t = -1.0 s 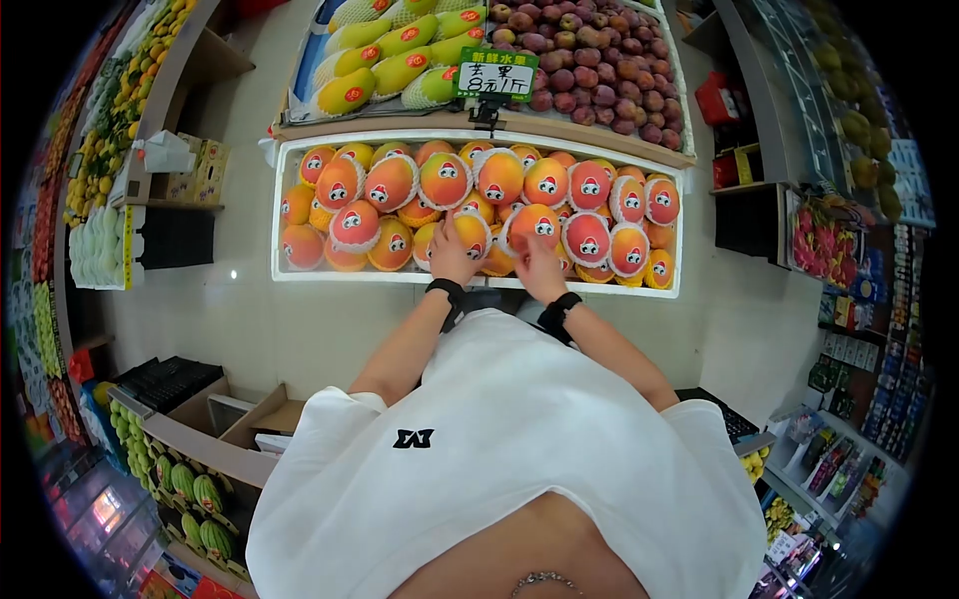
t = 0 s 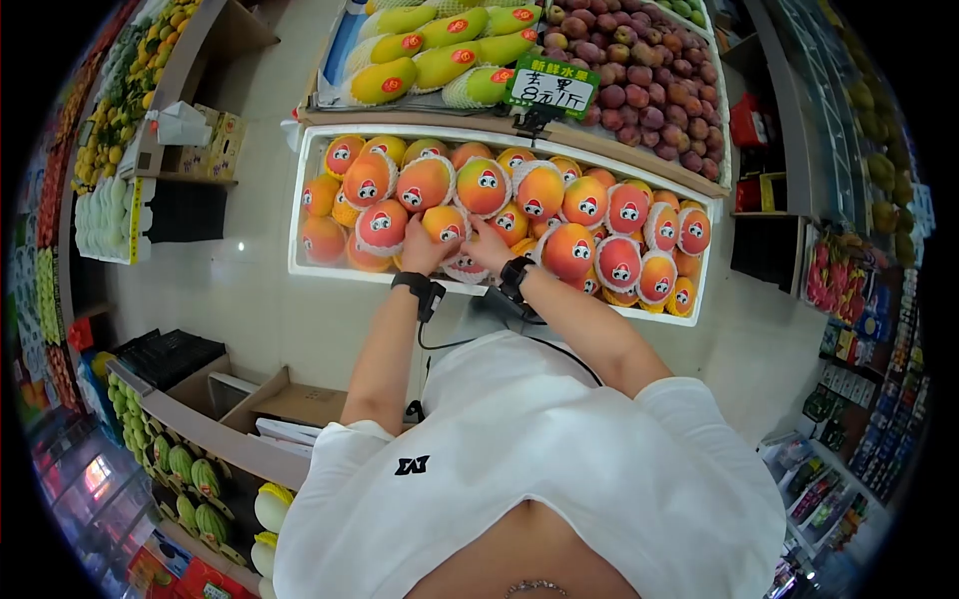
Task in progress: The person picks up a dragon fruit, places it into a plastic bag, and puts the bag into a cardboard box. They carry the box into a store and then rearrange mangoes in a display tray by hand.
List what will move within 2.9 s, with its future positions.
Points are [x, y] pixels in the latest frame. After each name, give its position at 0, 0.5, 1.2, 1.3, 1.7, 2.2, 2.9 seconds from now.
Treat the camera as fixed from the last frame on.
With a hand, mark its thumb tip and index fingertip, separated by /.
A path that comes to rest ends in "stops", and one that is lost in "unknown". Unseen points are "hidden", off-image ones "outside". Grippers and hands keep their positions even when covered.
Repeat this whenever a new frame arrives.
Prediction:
red-orange mango in white foam net: [568, 250] [567, 250] [568, 249] [567, 249] [551, 250] [530, 254] [530, 253]
left hand: [456, 241]/[423, 210] [494, 219]/[481, 201] [571, 236]/[547, 232] [563, 233]/[547, 230] [563, 257]/[537, 241] [520, 272]/[527, 236] [533, 286]/[512, 211]
right hand: [460, 244]/[467, 214] [583, 249]/[596, 230] [563, 242]/[598, 236] [560, 242]/[598, 236] [544, 269]/[583, 238] [581, 251]/[598, 223] [550, 234]/[558, 209]

